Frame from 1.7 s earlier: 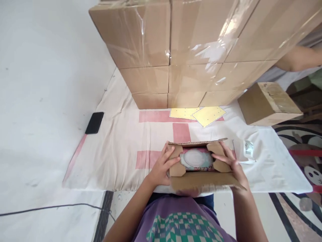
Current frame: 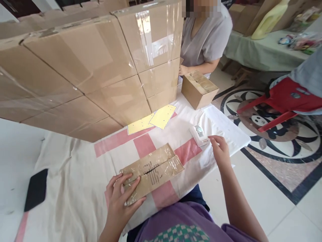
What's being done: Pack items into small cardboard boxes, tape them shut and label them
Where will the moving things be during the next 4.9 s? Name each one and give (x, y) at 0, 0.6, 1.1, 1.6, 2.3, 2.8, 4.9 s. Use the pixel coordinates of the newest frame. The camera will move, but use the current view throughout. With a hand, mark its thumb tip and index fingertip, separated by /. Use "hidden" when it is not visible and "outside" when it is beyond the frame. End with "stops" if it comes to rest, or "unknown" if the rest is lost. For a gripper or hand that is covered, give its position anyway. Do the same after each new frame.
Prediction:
small taped cardboard box with printed flaps: (150, 172) (161, 154) stops
left hand: (140, 191)/(138, 179) (209, 156)/(202, 141) (201, 144)/(199, 131) (201, 143)/(200, 134) (203, 144)/(206, 138) (204, 145)/(206, 138) unknown
right hand: (210, 138)/(207, 138) (201, 133)/(202, 139) (205, 137)/(206, 142) unknown

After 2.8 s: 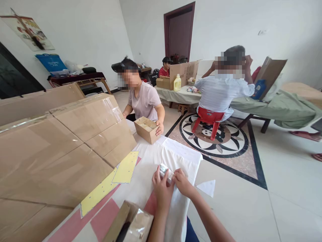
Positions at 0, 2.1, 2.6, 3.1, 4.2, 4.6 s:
small taped cardboard box with printed flaps: (130, 225) (130, 225) (130, 225) (130, 225) outside outside
right hand: (174, 176)/(174, 181) outside unknown

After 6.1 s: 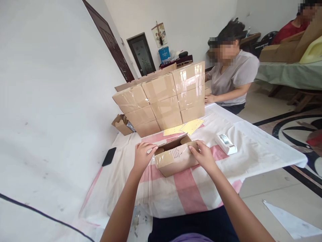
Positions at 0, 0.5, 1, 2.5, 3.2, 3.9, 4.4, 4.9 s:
small taped cardboard box with printed flaps: (175, 155) (175, 156) (174, 156) (171, 157) (224, 112) (196, 104) hidden hidden
left hand: (156, 147)/(158, 148) (157, 153)/(158, 152) (158, 152)/(160, 153) (159, 173)/(156, 162) (161, 168)/(161, 168) (142, 157)/(144, 162) (126, 126)/(119, 129) (124, 128)/(122, 128)
right hand: (191, 146)/(194, 150) (189, 145)/(191, 145) (189, 145)/(190, 144) (186, 168)/(185, 141) (226, 126)/(254, 113) (178, 110)/(184, 102) (126, 128)/(129, 124) (123, 132)/(122, 128)

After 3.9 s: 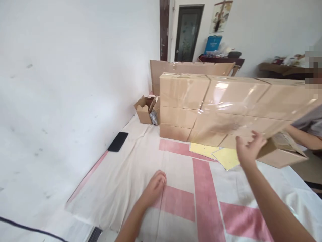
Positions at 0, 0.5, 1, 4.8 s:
small cardboard box with notched flaps: (145, 110) (145, 108) (144, 107) (200, 177)
left hand: (164, 178)/(163, 185) (148, 115)/(138, 115) (145, 116)/(142, 114) (178, 155)/(179, 161)
right hand: (234, 138)/(250, 131) (148, 119)/(152, 114) (143, 121)/(143, 116) unknown

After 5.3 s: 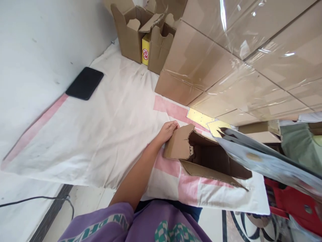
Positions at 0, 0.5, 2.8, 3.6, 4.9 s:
small cardboard box with notched flaps: (206, 158) (203, 154) (202, 161) stops
bunch of flat printed sachets: hidden (241, 144) (204, 163) hidden hidden
left hand: (178, 120)/(177, 130) (178, 121)/(175, 132) (185, 142)/(181, 137) (190, 153)/(181, 140) (234, 188)/(248, 172)

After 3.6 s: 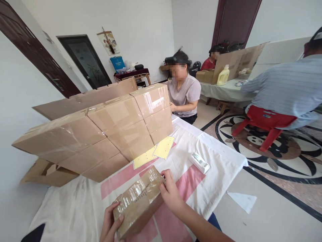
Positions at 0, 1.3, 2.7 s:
left hand: (122, 210)/(118, 204) (205, 174)/(194, 154) (206, 172)/(195, 154)
right hand: (163, 184)/(160, 177) (202, 159)/(203, 167) (208, 165)/(211, 172)

